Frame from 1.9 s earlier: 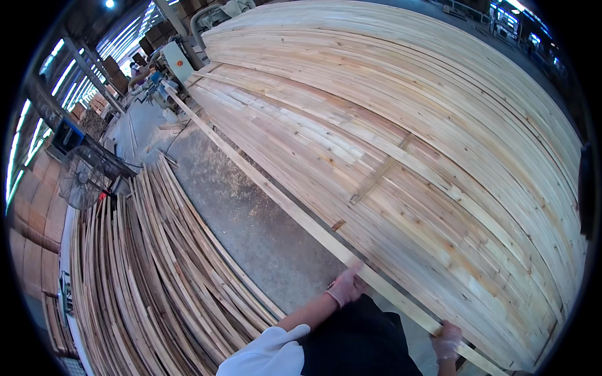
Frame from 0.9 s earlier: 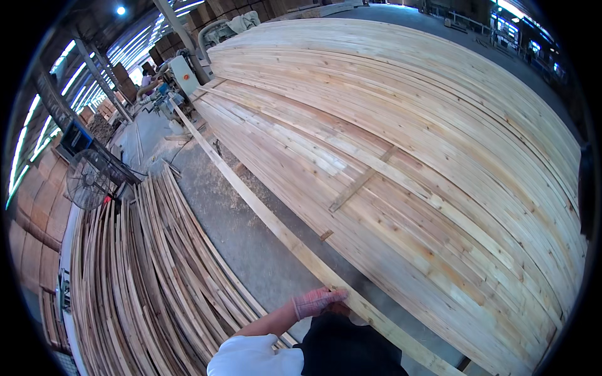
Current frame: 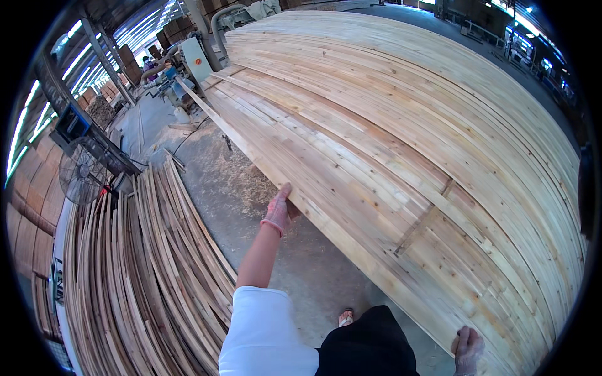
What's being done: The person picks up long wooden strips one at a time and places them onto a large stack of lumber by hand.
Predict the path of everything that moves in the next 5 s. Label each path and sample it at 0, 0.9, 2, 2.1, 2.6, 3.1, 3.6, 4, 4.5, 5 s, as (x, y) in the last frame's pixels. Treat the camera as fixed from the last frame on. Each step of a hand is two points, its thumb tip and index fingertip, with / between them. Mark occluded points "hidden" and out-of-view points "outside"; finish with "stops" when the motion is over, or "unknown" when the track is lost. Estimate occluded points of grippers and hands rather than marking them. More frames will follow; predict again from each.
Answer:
long pale wooden strip: (299, 201) (384, 271) (357, 150) (357, 150) (357, 150) (357, 150) hidden hidden hidden hidden
cracked wooden strip: (457, 216) (457, 216) (457, 244) (453, 250) (410, 290) (404, 299) (404, 334) (359, 340) (265, 310) (256, 305)
left hand: (293, 187)/(301, 190) (318, 237)/(326, 238) (368, 265)/(365, 276) (379, 268)/(379, 276) (420, 290)/(426, 284) (421, 310)/(422, 303) (428, 354)/(428, 344) (371, 355)/(371, 349) (257, 313)/(261, 309) (313, 363)/(329, 346)
right hand: (463, 331)/(461, 334) (442, 326)/(444, 333) (504, 284)/(507, 276) (504, 288)/(505, 283) (463, 348)/(475, 330) outside outside outside outside outside

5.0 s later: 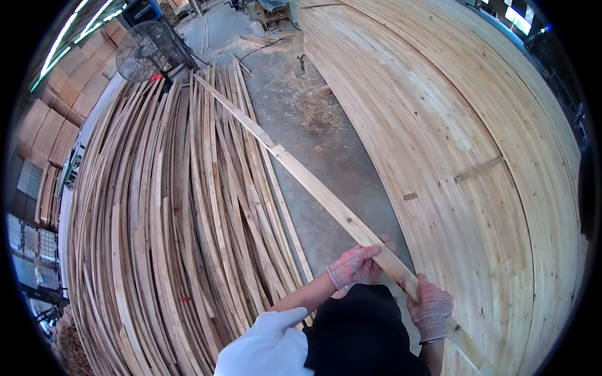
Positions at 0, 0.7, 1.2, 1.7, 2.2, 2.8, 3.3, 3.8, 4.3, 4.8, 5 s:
cracked wooden strip: (315, 188) (67, 160) hidden hidden hidden hidden hidden hidden hidden hidden hidden
orange-streaked wooden strip: hidden hidden hidden (548, 258) (548, 258) (548, 258) (548, 258) (548, 258) (545, 237) (529, 238) (519, 227)
right hand: (412, 297)/(423, 278) (372, 282)/(370, 268) (382, 294)/(387, 289) (390, 312)/(393, 309) (502, 297)/(498, 288) (527, 271)/(529, 270) (523, 273)/(525, 272) (523, 273)/(526, 271) (556, 266)/(563, 267) (542, 282)/(554, 271) (539, 289)/(546, 279)

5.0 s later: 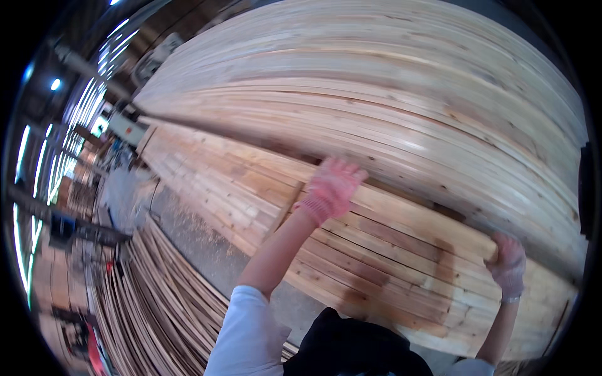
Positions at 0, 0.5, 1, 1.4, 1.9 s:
orange-streaked wooden strip: (400, 211) (324, 232) (315, 256) (275, 272) (264, 281)
left hand: (355, 202)/(360, 177) (348, 272)/(347, 251) (313, 277)/(323, 280) (263, 309)/(268, 312) (281, 318)/(290, 320)
right hand: (490, 259)/(496, 238) (459, 305)/(463, 289) (462, 355)/(472, 334) outside (328, 358)/(341, 338)

